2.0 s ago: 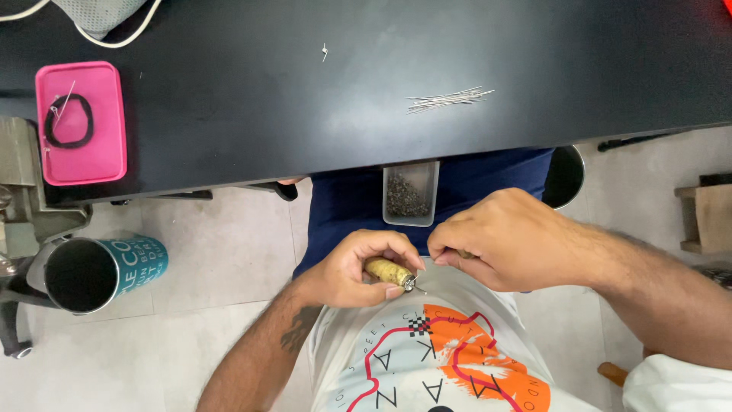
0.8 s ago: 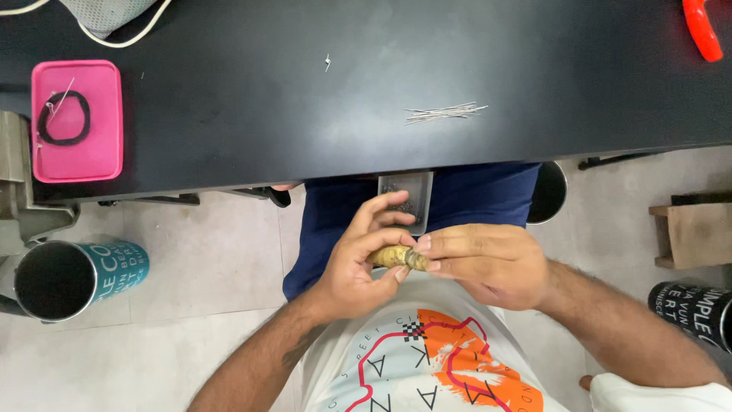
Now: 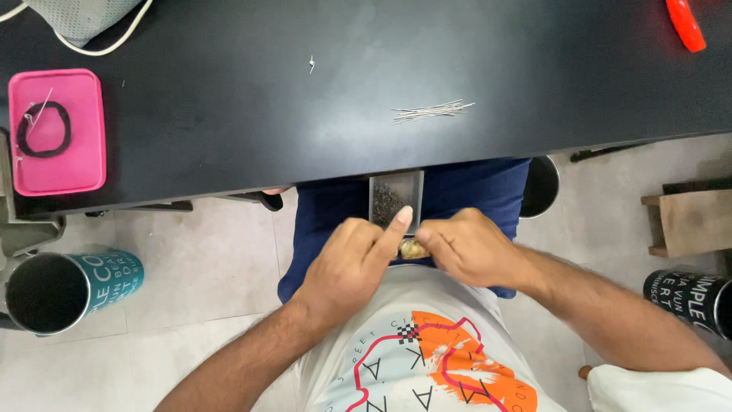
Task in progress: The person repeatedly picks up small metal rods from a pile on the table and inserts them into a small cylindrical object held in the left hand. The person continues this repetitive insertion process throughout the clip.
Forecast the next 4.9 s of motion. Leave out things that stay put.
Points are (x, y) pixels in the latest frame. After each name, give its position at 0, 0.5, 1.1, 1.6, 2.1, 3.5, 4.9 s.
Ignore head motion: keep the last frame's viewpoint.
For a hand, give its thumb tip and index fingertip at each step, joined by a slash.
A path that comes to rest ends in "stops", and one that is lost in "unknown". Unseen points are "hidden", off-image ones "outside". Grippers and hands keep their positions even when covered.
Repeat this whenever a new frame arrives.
wooden-handled tool with metal pin: hidden hidden hidden (390, 241) hidden (374, 270) (390, 257)
short yellowish wooden twisting block: (414, 248) (420, 240) (416, 236) (411, 235) (487, 176) (457, 251) (429, 255)
thin metal rod: hidden hidden hidden hidden hidden (412, 260) (406, 243)
left hand: (385, 239)/(406, 217) (389, 237)/(415, 214) (385, 233)/(405, 228) (387, 230)/(397, 204) (390, 211)/(391, 198) (388, 289)/(400, 265) (403, 269)/(402, 264)
right hand: (419, 230)/(438, 259) (419, 219)/(437, 256) (420, 214)/(431, 244) (412, 231)/(416, 235) (476, 187)/(457, 173) (426, 250)/(424, 250) (424, 221)/(453, 275)

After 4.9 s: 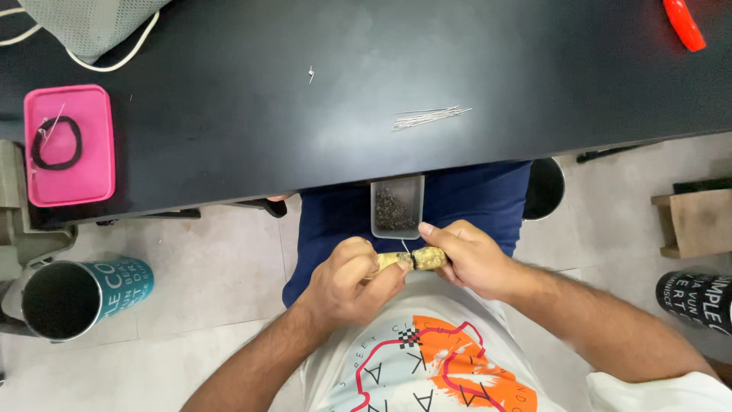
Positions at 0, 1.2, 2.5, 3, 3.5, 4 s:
wooden-handled tool with metal pin: (390, 261) hidden hidden (375, 242) (378, 278) (375, 269)
short yellowish wooden twisting block: (429, 259) (412, 237) (479, 187) (459, 117) (457, 171) (454, 239)
left hand: (403, 272)/(401, 267) (384, 240)/(394, 229) (396, 221)/(399, 208) (390, 237)/(386, 219) (388, 294)/(401, 263) (388, 288)/(396, 261)
right hand: (424, 225)/(453, 278) (404, 270)/(408, 220) (477, 197)/(453, 177) (442, 112)/(441, 111) (435, 256)/(422, 264) (422, 257)/(417, 231)

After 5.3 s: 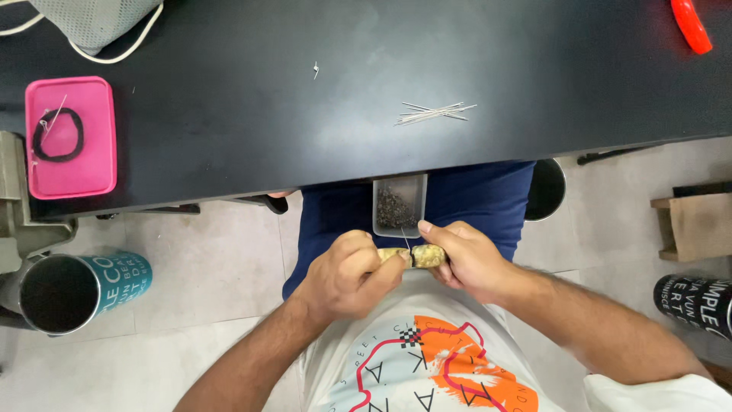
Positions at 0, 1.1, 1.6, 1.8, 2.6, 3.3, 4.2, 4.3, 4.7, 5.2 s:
wooden-handled tool with metal pin: (392, 255) hidden hidden hidden hidden (378, 249) (369, 255) (369, 252) (379, 253) (391, 260)
short yellowish wooden twisting block: (428, 256) (420, 243) (419, 238) (416, 235) (476, 189) (479, 122) (455, 222) (447, 238) (437, 241) (441, 259)
left hand: (397, 260)/(400, 258) (389, 239)/(412, 225) (390, 236)/(409, 229) (387, 230)/(400, 223) (395, 219)/(398, 204) (388, 251)/(387, 217) (390, 261)/(389, 240) (388, 256)/(387, 237) (399, 259)/(398, 240) (409, 269)/(413, 250)
right hand: (422, 223)/(449, 276) (424, 220)/(436, 249) (421, 219)/(432, 240) (413, 245)/(419, 228) (469, 199)/(448, 186) (450, 125)/(449, 121) (456, 228)/(435, 215) (442, 247)/(431, 231) (437, 257)/(443, 229) (458, 260)/(453, 265)

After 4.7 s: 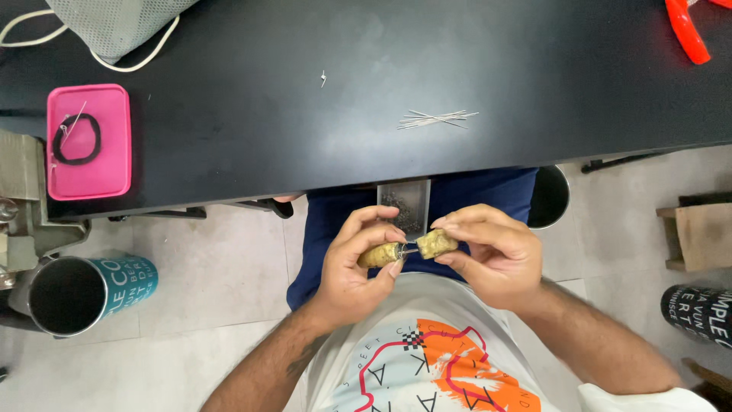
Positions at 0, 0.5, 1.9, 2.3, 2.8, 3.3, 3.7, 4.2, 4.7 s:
wooden-handled tool with metal pin: (381, 254) (392, 262) hidden hidden hidden (400, 246) (390, 223) (383, 247) (384, 278)
short yellowish wooden twisting block: (437, 243) (440, 259) (419, 247) (415, 236) (416, 236) (446, 215) (478, 130) (476, 135) (462, 172)
left hand: (400, 260)/(399, 242) (410, 270)/(414, 252) (397, 238)/(412, 211) (391, 235)/(400, 219) (387, 231)/(403, 213) (409, 245)/(405, 229) (402, 229)/(393, 189) (389, 252)/(390, 218) (399, 295)/(408, 270)
right hand: (437, 258)/(443, 231) (457, 261)/(453, 266) (429, 230)/(436, 253) (421, 245)/(425, 230) (417, 241)/(420, 231) (446, 221)/(440, 198) (453, 139)/(451, 111) (446, 138)/(445, 133) (423, 266)/(423, 265)

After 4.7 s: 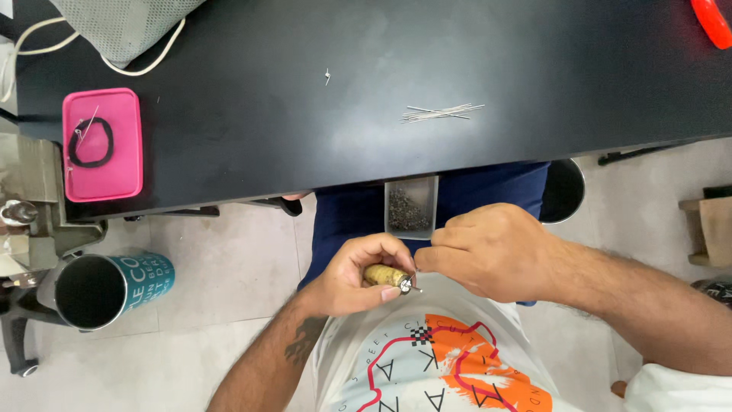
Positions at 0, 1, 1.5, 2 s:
wooden-handled tool with metal pin: (388, 276) (387, 255) (401, 259) hidden
short yellowish wooden twisting block: (466, 167) (434, 248) (438, 259) (431, 250)
left hand: (403, 292)/(413, 267) (407, 263)/(408, 243) (411, 267)/(410, 267) (402, 248)/(424, 227)
right hand: (426, 263)/(426, 263) (443, 258)/(445, 247) (433, 226)/(466, 280) (428, 227)/(449, 260)

